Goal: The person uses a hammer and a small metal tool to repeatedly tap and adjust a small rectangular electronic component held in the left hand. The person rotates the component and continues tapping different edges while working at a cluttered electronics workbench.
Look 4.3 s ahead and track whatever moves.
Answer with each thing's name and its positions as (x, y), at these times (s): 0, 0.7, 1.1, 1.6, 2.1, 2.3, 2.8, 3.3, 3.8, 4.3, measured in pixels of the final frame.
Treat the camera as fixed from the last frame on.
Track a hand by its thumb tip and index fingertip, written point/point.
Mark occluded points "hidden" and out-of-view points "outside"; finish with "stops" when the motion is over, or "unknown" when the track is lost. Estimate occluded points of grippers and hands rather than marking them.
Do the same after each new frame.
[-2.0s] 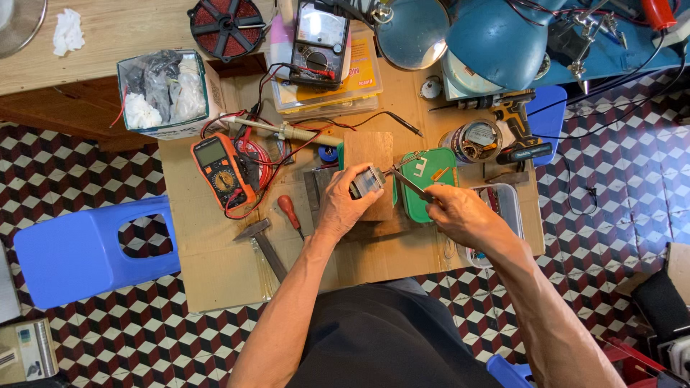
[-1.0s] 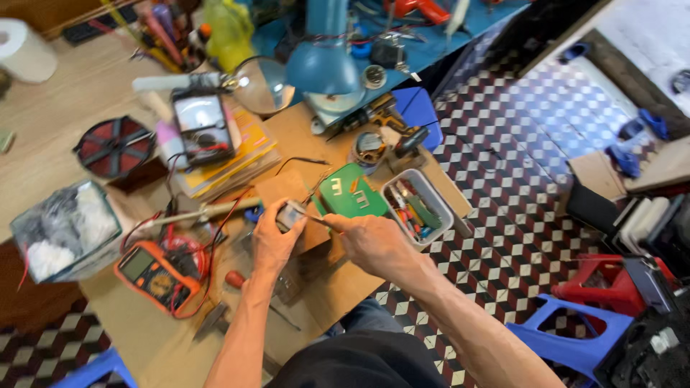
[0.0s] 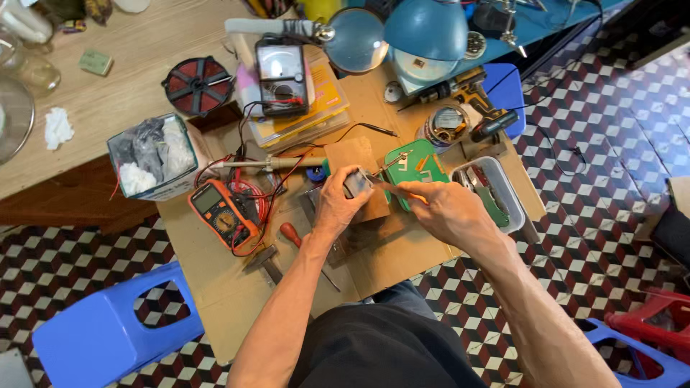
orange-handled knife: (408, 194) (411, 194) (412, 192) (410, 191) (408, 191) (409, 191) (388, 188) (380, 185) (382, 183) (390, 175)
right hand: (411, 201)/(404, 187) (422, 202)/(413, 190) (420, 200)/(411, 188) (418, 202)/(407, 189) (416, 200)/(407, 188) (417, 202)/(409, 188) (406, 197)/(395, 189) (399, 191)/(371, 186) (399, 187)/(377, 183) (404, 173)/(401, 172)

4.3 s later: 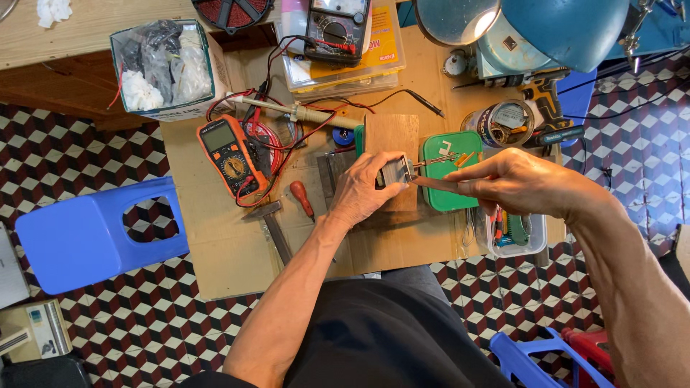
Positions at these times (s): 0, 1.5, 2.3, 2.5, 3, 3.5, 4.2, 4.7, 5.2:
small metal transformer with wires: (395, 172) (393, 187) (391, 192) (391, 192) (391, 192) (397, 185) (405, 189) (409, 195) (404, 184)
orange-handled knife: (442, 184) (441, 196) (457, 203) (457, 203) (457, 203) (468, 197) (467, 140) (470, 138) (416, 132)
hammer with dark wooden handle: (276, 232) (276, 232) (276, 232) (276, 232) (287, 248) (419, 299) (466, 278) (438, 266) (447, 251)
left hand: (405, 187)/(400, 155) (407, 195)/(389, 169) (314, 242)/(296, 232) (299, 268)/(278, 271) (318, 316)/(317, 320) (395, 201)/(394, 157) (402, 201)/(366, 165) (431, 165)/(419, 162) (408, 155)/(396, 150)
right hand: (457, 185)/(450, 178) (445, 195)/(448, 175) (363, 271)/(364, 264) (296, 258)/(306, 257) (291, 257)/(295, 240) (413, 304)/(421, 299) (430, 271)/(431, 273) (405, 256)/(410, 247) (416, 243)/(419, 234)

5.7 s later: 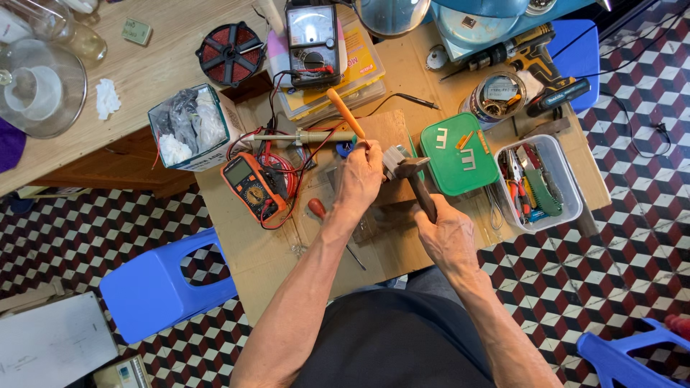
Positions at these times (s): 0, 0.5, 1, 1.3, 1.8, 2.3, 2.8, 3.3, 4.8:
orange-handled knife: (349, 119) (352, 119) (349, 111) (361, 135) (378, 148) (377, 147) (374, 148) (372, 162) (364, 177)
hammer with dark wooden handle: (419, 191) (428, 180) (426, 166) (420, 157) (424, 157) (426, 157) (428, 157) (429, 157) (408, 164)
left hand: (374, 142)/(377, 152) (374, 144)/(371, 138) (368, 172)/(372, 151) (376, 178)/(376, 159) (361, 173)/(383, 157) (373, 180)/(384, 155) (370, 175)/(386, 153) (369, 178)/(376, 167) (367, 176)/(371, 172)
right hand: (417, 207)/(422, 206) (416, 203)/(424, 203) (417, 198)/(423, 200) (416, 195)/(420, 193) (417, 199)/(420, 192) (414, 196)/(419, 198) (414, 196)/(418, 197) (413, 194)/(416, 197) (401, 202)/(410, 193)

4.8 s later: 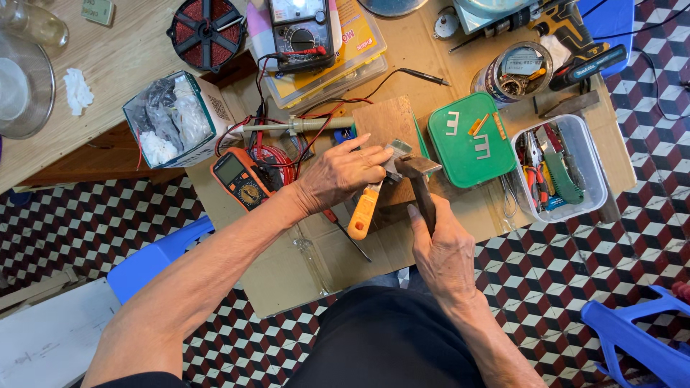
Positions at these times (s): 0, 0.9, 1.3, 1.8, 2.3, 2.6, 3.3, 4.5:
orange-handled knife: (368, 202) (369, 200) (368, 199) (365, 199) (362, 197) (366, 183) (324, 162) (279, 144)
hammer with dark wooden handle: (422, 194) (417, 195) (412, 195) (413, 193) (418, 171) (417, 164) (422, 160) (427, 175)
left hand: (373, 177)/(377, 173) (372, 176)/(377, 173) (373, 175)/(376, 171) (374, 174)/(376, 170) (371, 176)/(377, 165) (386, 173)/(378, 154) (339, 160)/(330, 149) (306, 147)/(303, 126)
right hand: (414, 210)/(424, 197) (410, 212)/(419, 200) (408, 211)/(416, 200) (410, 209)/(416, 195) (416, 193)/(424, 176) (418, 195)/(424, 170) (422, 194)/(427, 169) (425, 197)/(428, 179)

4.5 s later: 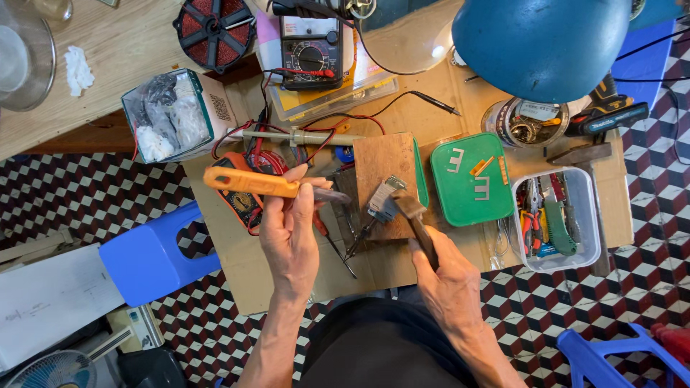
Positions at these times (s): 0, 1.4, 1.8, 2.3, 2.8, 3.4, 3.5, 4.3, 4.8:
small metal transformer with wires: (386, 198) (386, 198) (390, 207) (395, 206) (396, 203) (394, 205) (392, 204) (387, 207) (395, 214)
orange-handled knife: (275, 186) (432, 279) (440, 243) (414, 236) (398, 217) (382, 213) (378, 214) (398, 277) (440, 288)
hammer with dark wooden handle: (422, 232) (469, 288) stops
left hand: (303, 194)/(302, 169) (401, 297)/(387, 279) (401, 229)/(371, 208) (390, 226)/(379, 196) (390, 224)/(378, 194) (387, 228)/(373, 197) (388, 227)/(373, 197) (385, 225)/(383, 193) (380, 226)/(384, 194)
right hand: (417, 248)/(423, 229) (457, 308)/(454, 278) (449, 271)/(440, 240) (427, 260)/(412, 221) (419, 252)/(407, 218) (396, 242)/(398, 233) (395, 244)/(398, 244) (414, 259)/(399, 235) (445, 297)/(448, 297)

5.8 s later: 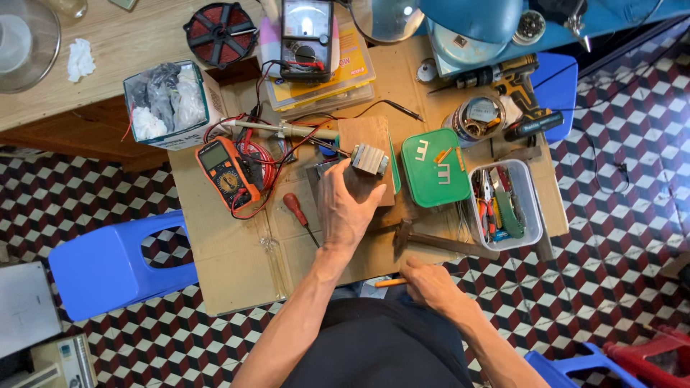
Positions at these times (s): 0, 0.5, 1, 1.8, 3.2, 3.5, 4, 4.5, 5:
orange-handled knife: (401, 281) (466, 158) (437, 122) (408, 121) (387, 138) (385, 151) (397, 158) stops
hammer with dark wooden handle: (440, 242) (440, 242) (440, 242) (440, 242) (438, 223) (445, 237) (429, 130) (387, 110) (384, 111)
left hand: (383, 190)/(349, 162) (390, 176)/(360, 148) (386, 160)/(360, 143) (382, 161)/(364, 146) (397, 140)/(385, 126) (395, 151)/(384, 138) (409, 159)/(400, 140) stops
right hand: (412, 283)/(408, 277) (454, 160)/(456, 141) (427, 120)/(434, 112) (396, 123)/(404, 114) (436, 239)/(440, 221) (440, 254)/(440, 243) (437, 170)/(434, 158) (403, 150)/(391, 123) (399, 150)/(388, 123)

